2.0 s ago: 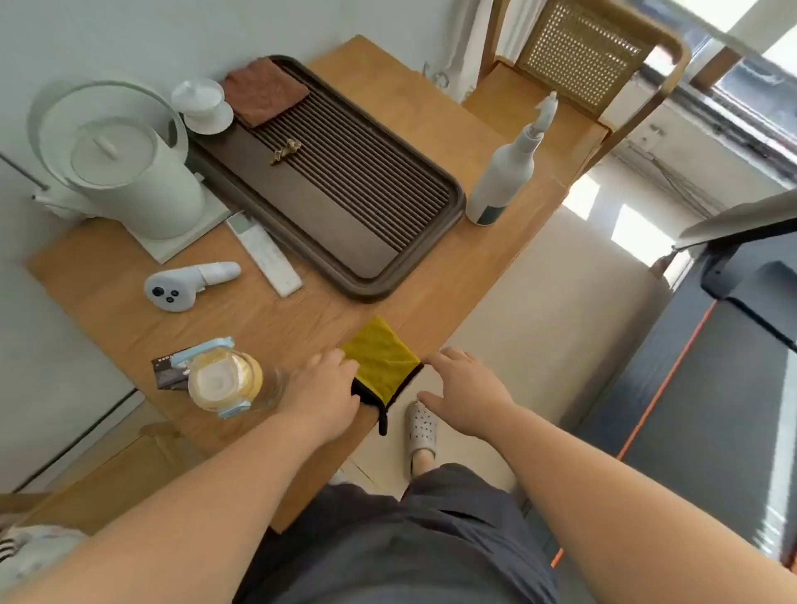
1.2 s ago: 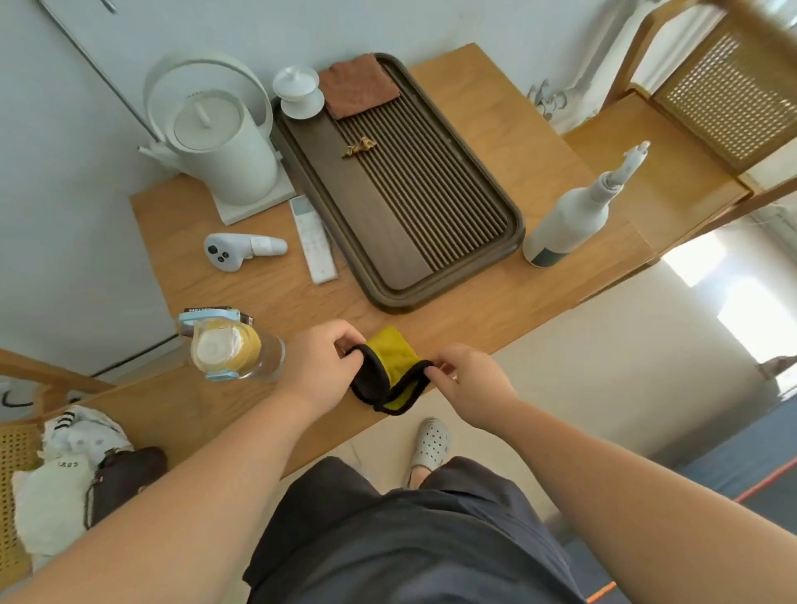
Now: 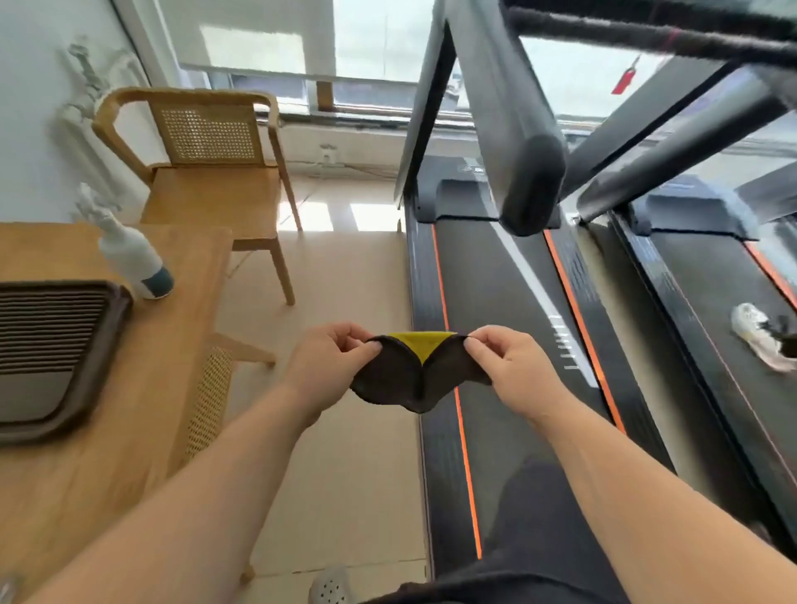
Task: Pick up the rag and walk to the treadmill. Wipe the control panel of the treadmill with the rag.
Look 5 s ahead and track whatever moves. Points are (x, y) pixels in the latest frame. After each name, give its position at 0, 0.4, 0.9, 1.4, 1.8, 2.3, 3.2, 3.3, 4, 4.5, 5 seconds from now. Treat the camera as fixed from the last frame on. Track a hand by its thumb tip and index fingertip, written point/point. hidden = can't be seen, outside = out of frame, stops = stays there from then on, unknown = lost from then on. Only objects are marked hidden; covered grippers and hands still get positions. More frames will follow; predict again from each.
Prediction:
yellow and dark gray rag: (420, 369) (641, 306) outside outside outside outside outside stops
left hand: (375, 347)/(375, 352) (593, 313)/(597, 317) outside/(782, 49) outside outside outside outside outside outside outside outside
right hand: (469, 342)/(463, 355) (660, 277)/(658, 282) outside outside outside outside outside outside outside outside outside

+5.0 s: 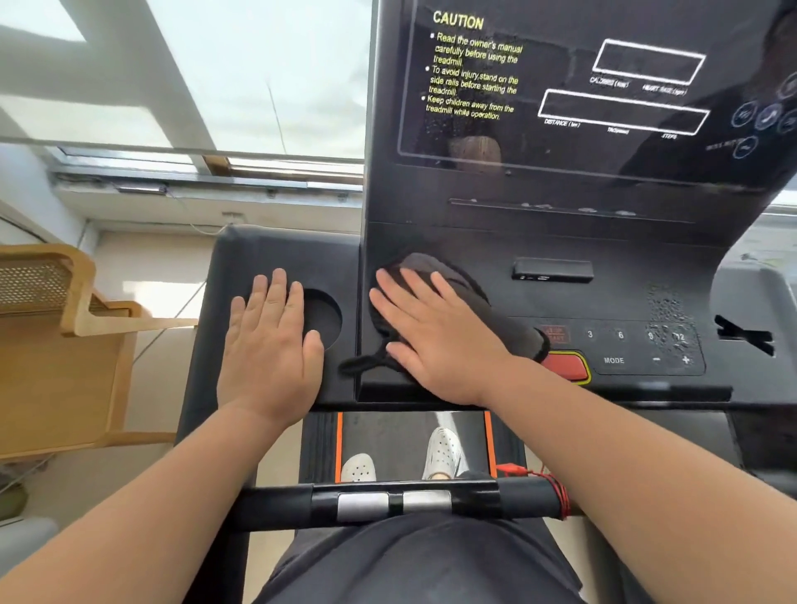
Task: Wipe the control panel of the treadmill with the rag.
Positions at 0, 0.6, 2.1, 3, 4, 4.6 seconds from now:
yellow and dark gray rag: (448, 324) (457, 360) (497, 346) (465, 363) (578, 357) (532, 357)
left hand: (311, 328)/(293, 280) (312, 326)/(293, 282) (316, 332)/(292, 282) (350, 323)/(325, 276) (417, 346)/(369, 276) (411, 337)/(368, 278)
right hand: (388, 345)/(375, 292) (388, 399)/(381, 333) (434, 340)/(458, 287) (400, 386)/(396, 332) (541, 362)/(570, 320) (483, 372)/(510, 316)

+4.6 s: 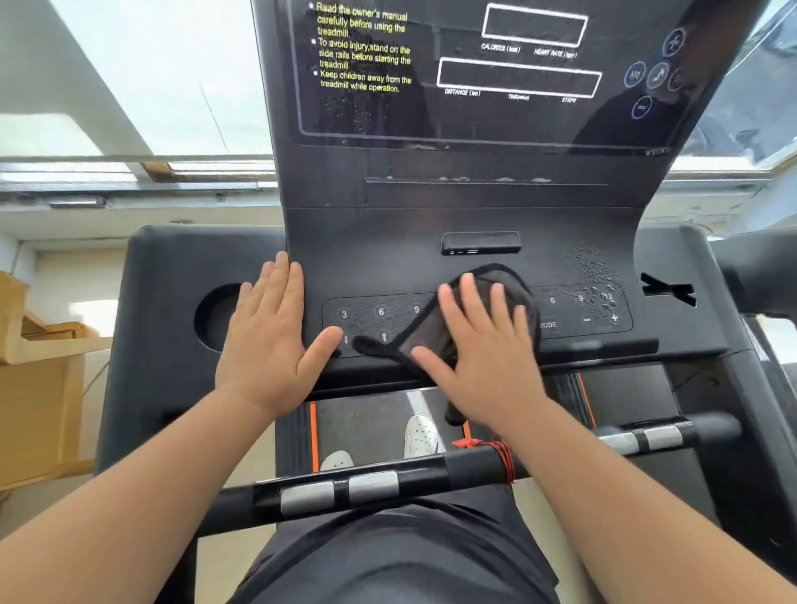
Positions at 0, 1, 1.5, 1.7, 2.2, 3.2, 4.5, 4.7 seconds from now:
yellow and dark gray rag: (467, 330) (383, 344) (404, 334) (411, 341) (537, 352) (595, 331) (577, 330) (598, 327)
left hand: (335, 320)/(295, 266) (307, 306)/(290, 268) (311, 309)/(292, 268) (332, 321)/(292, 268) (457, 331)/(412, 275) (467, 308)/(414, 262) stops
right hand: (419, 349)/(445, 293) (319, 379)/(342, 300) (363, 335)/(398, 272) (374, 360)/(390, 295) (519, 363)/(571, 317) (572, 351)/(559, 299) (550, 351)/(527, 299) (584, 341)/(572, 282)

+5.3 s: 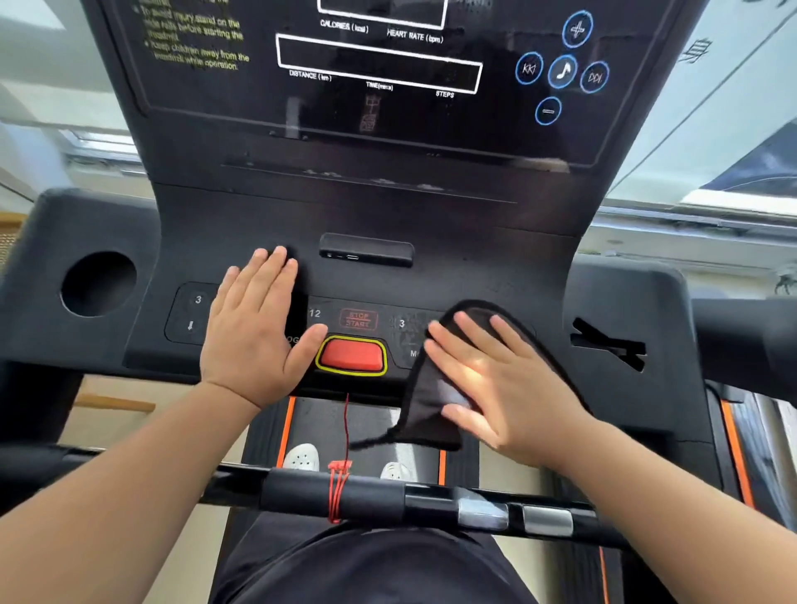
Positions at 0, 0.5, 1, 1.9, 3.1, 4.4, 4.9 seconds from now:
yellow and dark gray rag: (479, 377) (451, 358) (488, 354) (459, 379) (484, 377) (448, 365) (385, 352)
left hand: (323, 312)/(287, 265) (321, 313)/(289, 265) (322, 312)/(288, 265) (321, 311)/(286, 265) (320, 313)/(288, 267) (323, 317)/(293, 267) (206, 300)/(202, 259)
right hand: (446, 405)/(433, 340) (419, 357)/(422, 289) (442, 331)/(436, 263) (444, 429)/(419, 361) (459, 404)/(480, 337) (421, 391)/(418, 320) (335, 357)/(391, 281)

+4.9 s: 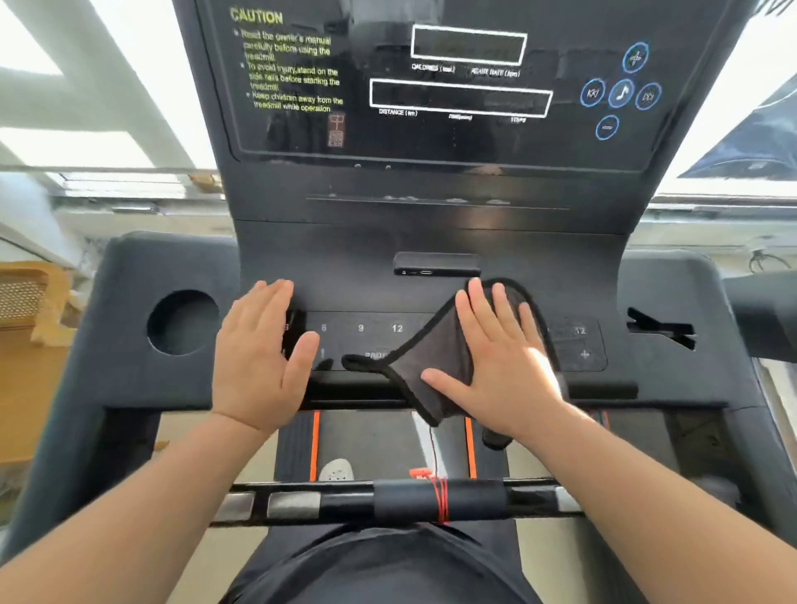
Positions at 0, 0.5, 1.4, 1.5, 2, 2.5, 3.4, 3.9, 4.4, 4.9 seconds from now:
yellow and dark gray rag: (471, 357) (337, 367) (310, 333) (321, 332) (314, 327) (262, 243) (324, 70) (398, 175) outside (373, 145)
left hand: (306, 327)/(286, 288) (259, 325)/(243, 284) (177, 263)/(201, 235) (186, 242)/(203, 213) (197, 234)/(220, 211) (101, 186)/(141, 169) (85, 39)/(194, 60) (155, 30)/(184, 21) outside/(181, 5) (109, 7)/(187, 2)
right hand: (427, 367)/(462, 291) (288, 376)/(320, 302) (256, 325)/(271, 245) (270, 320)/(287, 242) (257, 328)/(274, 245) (221, 252)/(213, 137) (250, 55)/outside (361, 158)/(376, 57) outside (335, 170)/(317, 63)

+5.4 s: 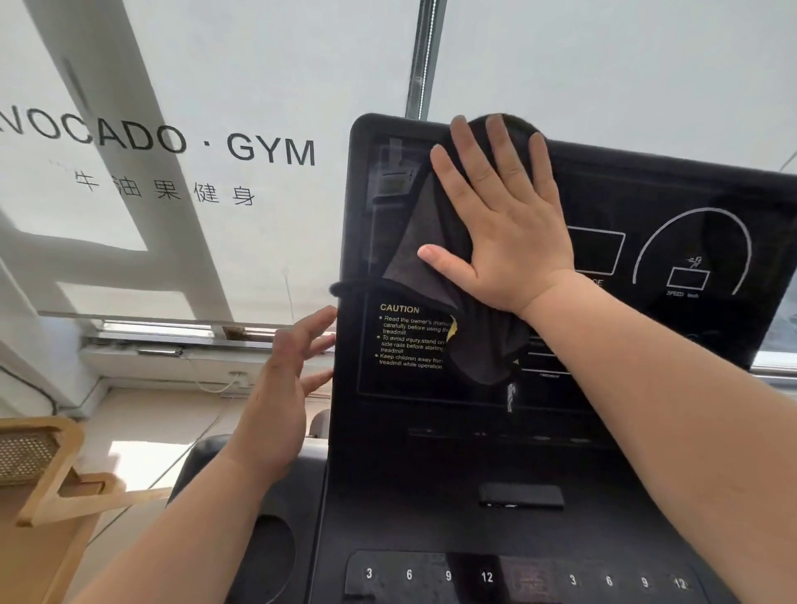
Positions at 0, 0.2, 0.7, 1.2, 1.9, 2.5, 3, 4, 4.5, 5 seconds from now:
yellow and dark gray rag: (467, 249) (445, 306) (475, 237) (444, 386) (435, 308) (463, 235) (437, 391) (476, 411) (506, 285) (567, 398)
left hand: (283, 324)/(338, 301) (277, 300)/(321, 278) (306, 305)/(348, 274) (278, 305)/(345, 288) (277, 302)/(346, 287) (282, 313)/(345, 289) (287, 323)/(340, 302) (364, 361)/(338, 316) (350, 358)/(339, 316) (348, 358)/(337, 315)
right hand: (423, 239)/(447, 144) (402, 318)/(385, 234) (428, 250)/(410, 153) (411, 401)/(368, 332) (392, 327)/(367, 234) (420, 233)/(416, 132) (393, 402)/(371, 334) (440, 406)/(446, 334) (462, 265)/(522, 179) (533, 373)/(574, 296)

